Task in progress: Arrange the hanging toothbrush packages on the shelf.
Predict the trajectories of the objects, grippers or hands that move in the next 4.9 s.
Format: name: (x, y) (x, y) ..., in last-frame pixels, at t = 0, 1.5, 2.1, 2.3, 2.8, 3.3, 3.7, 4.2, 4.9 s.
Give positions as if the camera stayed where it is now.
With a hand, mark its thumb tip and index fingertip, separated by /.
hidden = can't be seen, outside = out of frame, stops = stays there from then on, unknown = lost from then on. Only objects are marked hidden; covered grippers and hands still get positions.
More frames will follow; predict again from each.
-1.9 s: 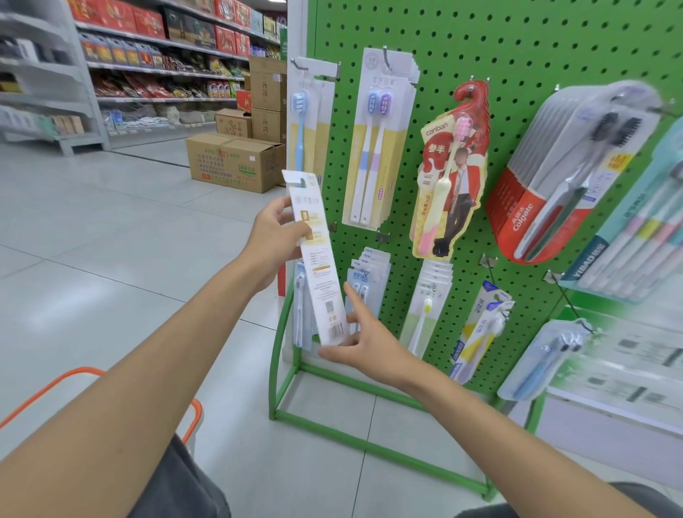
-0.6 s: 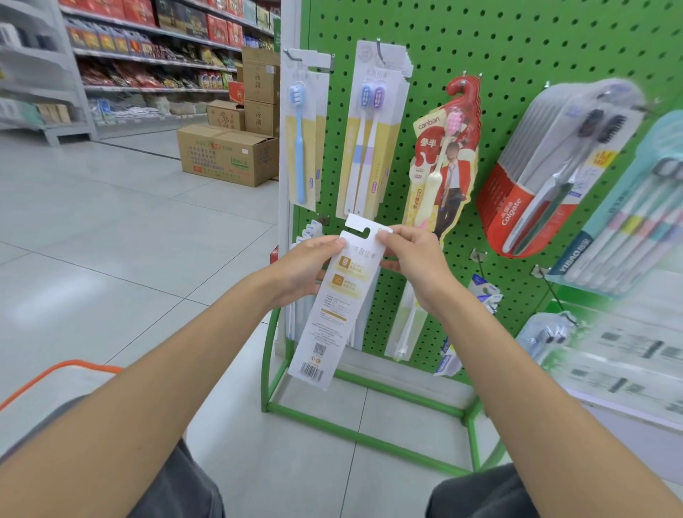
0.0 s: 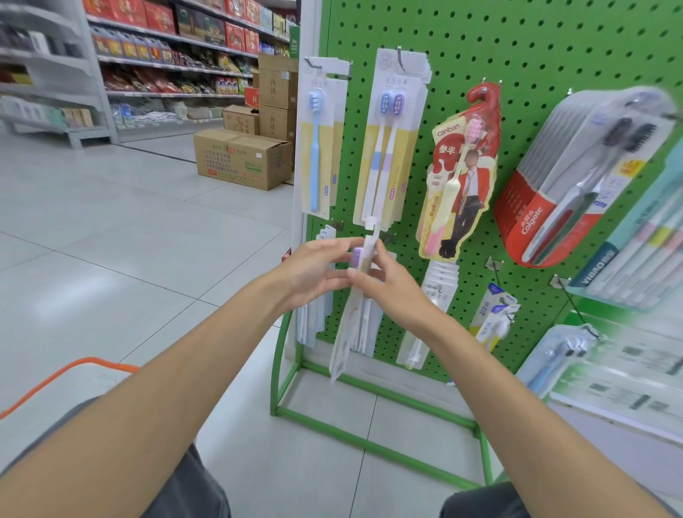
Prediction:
white and yellow twin toothbrush pack: (353, 302) (331, 161) (349, 115) (355, 117) (366, 125) hidden hidden hidden hidden
white and yellow twin toothbrush pack: hidden hidden hidden hidden hidden hidden hidden (356, 126) (337, 155)
left hand: (350, 248)/(368, 245) (334, 59)/(343, 74) (353, 30)/(361, 38) (366, 40)/(369, 42) (382, 62)/(383, 64) (392, 56)/(398, 60) (402, 76)/(402, 78) (370, 66)/(374, 68) (343, 61)/(352, 50)
right hand: (345, 270)/(359, 236) (432, 83)/(423, 70) (437, 47)/(424, 50) (422, 67)/(411, 72) (433, 66)/(423, 68) (428, 74)/(420, 81) (423, 76)/(418, 83) (436, 73)/(421, 74) (418, 41)/(397, 36)

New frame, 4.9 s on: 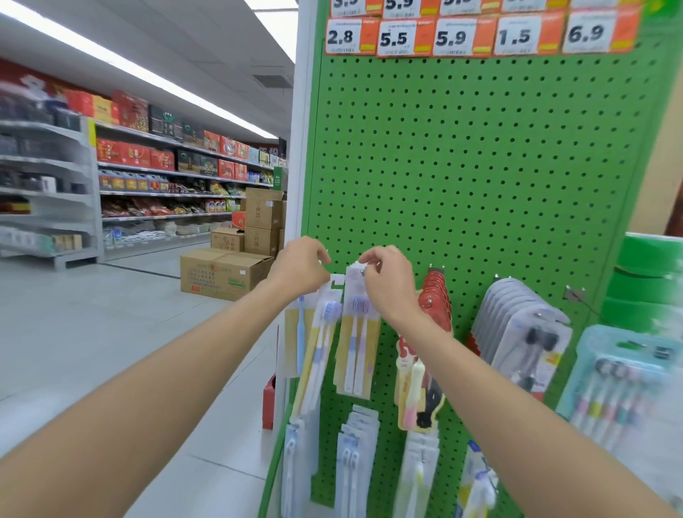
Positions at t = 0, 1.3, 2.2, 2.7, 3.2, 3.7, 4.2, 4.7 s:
white and yellow twin toothbrush pack: (318, 347) (335, 505) (310, 465) (315, 470) (321, 505) outside outside outside
left hand: (319, 275)/(326, 264) (326, 453)/(330, 451) (322, 433)/(295, 410) (316, 456)/(303, 412) (320, 478)/(333, 445) (333, 506)/(355, 479) outside/(362, 457) (335, 455)/(341, 455)
right hand: (375, 266)/(360, 260) (353, 448)/(328, 480) outside outside/(319, 491) outside (374, 455)/(366, 463) (350, 465)/(350, 452) (346, 466)/(339, 471)

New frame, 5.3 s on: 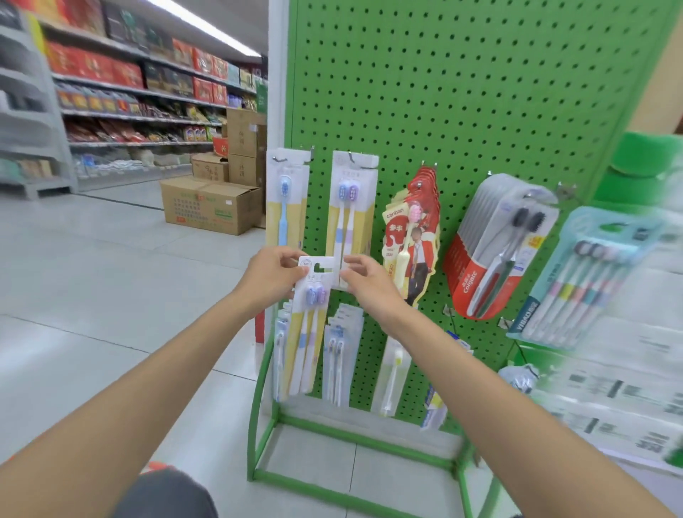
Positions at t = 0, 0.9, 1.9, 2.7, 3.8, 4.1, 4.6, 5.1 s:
white and yellow twin toothbrush pack: (309, 326) (307, 200) (328, 195) hidden hidden hidden hidden hidden
red and yellow Canban toothbrush pack: (409, 240) (409, 240) (409, 240) (409, 240) (410, 248) (418, 252) (421, 252) (403, 342)
left hand: (304, 270)/(311, 263) (300, 142)/(312, 132) (337, 149)/(343, 151) (353, 153)/(359, 162) (397, 189)/(400, 198) (401, 215)/(402, 208) (410, 215)/(411, 205) (407, 301)/(407, 297)
right hand: (343, 269)/(342, 257) (371, 145)/(363, 146) (379, 154)/(369, 150) (388, 160)/(381, 164) (433, 182)/(420, 179) (429, 185)/(420, 182) (446, 185)/(440, 175) (433, 277)/(425, 278)

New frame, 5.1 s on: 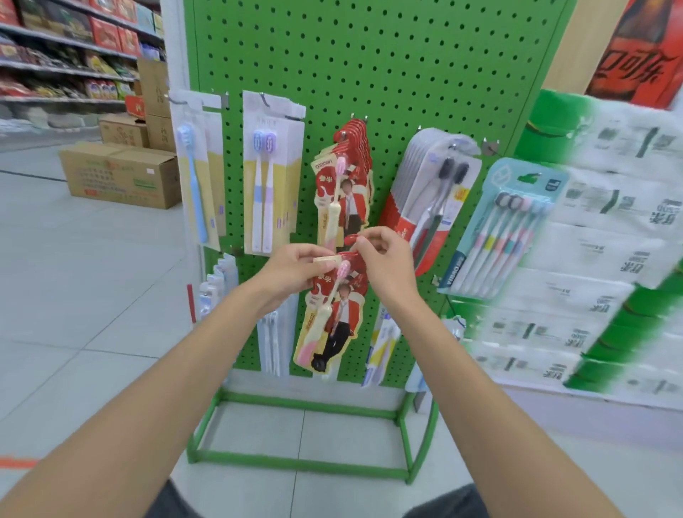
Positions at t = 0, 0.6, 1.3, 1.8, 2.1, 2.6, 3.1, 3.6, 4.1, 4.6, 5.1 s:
red and yellow Canban toothbrush pack: (334, 307) (321, 333) (304, 318) (292, 319) (299, 324) (318, 346) (323, 340) (338, 331) (340, 237) (335, 221) (339, 223)
left hand: (337, 264)/(337, 260) (305, 287)/(307, 281) (282, 265)/(283, 265) (282, 283)/(275, 269) (286, 283)/(292, 282) (318, 298)/(324, 302) (318, 290)/(336, 295) (334, 280)/(327, 269) (346, 175)/(336, 166) (337, 163)/(330, 163) (346, 158)/(331, 146)
right hand: (361, 237)/(354, 238) (327, 301)/(319, 317) (312, 389)/(308, 367) (297, 388)/(324, 318) (308, 375)/(312, 334) (356, 294)/(363, 277) (322, 308)/(320, 297) (343, 296)/(331, 301) (355, 187)/(347, 179) (349, 171)/(345, 161) (355, 127)/(347, 127)

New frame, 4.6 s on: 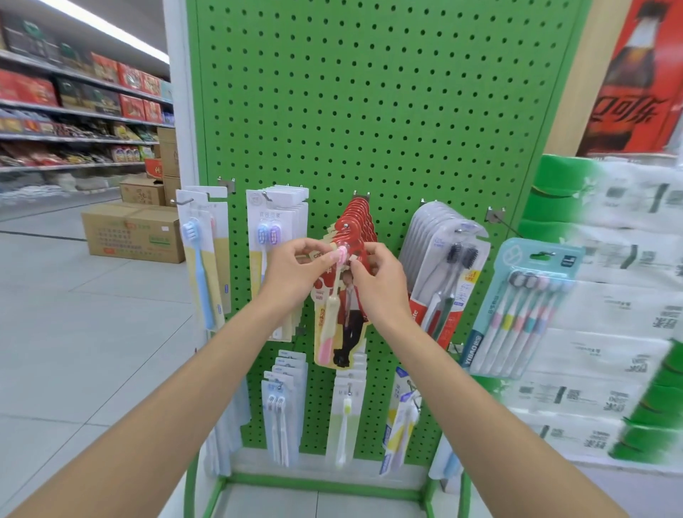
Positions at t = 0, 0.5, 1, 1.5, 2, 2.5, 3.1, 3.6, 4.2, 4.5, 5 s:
red and yellow Canban toothbrush pack: hidden hidden (366, 260) (385, 272) (397, 317) (343, 409) (330, 416) (328, 413) (319, 405) (318, 385) (329, 407)
left hand: (341, 251)/(334, 250) (350, 247)/(335, 232) (347, 254)/(341, 238) (345, 252)/(340, 232) (335, 258)/(331, 240) (340, 342)/(347, 351) (312, 349)/(319, 354) (302, 344)/(303, 344) (338, 373)/(301, 339) (309, 349)/(305, 314) (313, 356)/(334, 347)
right hand: (354, 257)/(349, 247) (357, 213)/(349, 213) (361, 211)/(363, 221) (405, 187)/(393, 188) (401, 226)/(390, 218) (360, 322)/(353, 316) (331, 383)/(329, 403) (336, 499)/(334, 494) (325, 470)/(311, 411) (311, 479)/(343, 387) (327, 449)/(323, 443)

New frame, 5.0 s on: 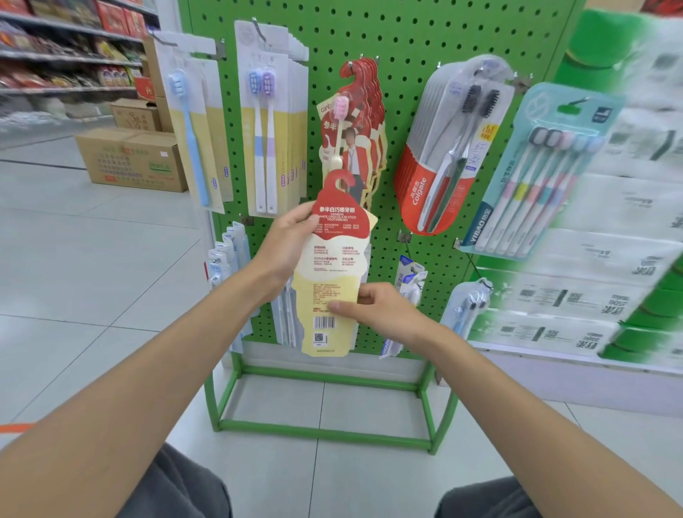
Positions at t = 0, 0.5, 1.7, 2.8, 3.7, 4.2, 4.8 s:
red and yellow Canban toothbrush pack: (346, 144) (346, 144) (346, 144) (350, 149) (334, 161) (351, 152) (344, 155)
red and yellow Canban toothbrush pack: (332, 267) (338, 279) (356, 282) (398, 124) (377, 145) hidden hidden
left hand: (316, 219)/(336, 208) (327, 217)/(348, 221) (368, 258)/(358, 226) (362, 87)/(349, 58) (363, 95)/(348, 71) (370, 107)/(343, 71) (365, 104)/(342, 68)
right hand: (330, 305)/(326, 301) (363, 225)/(361, 223) (376, 220)/(361, 207) (409, 29)/(401, 17) (358, 68)/(361, 72) (354, 62)/(358, 74) (404, 37)/(396, 34)

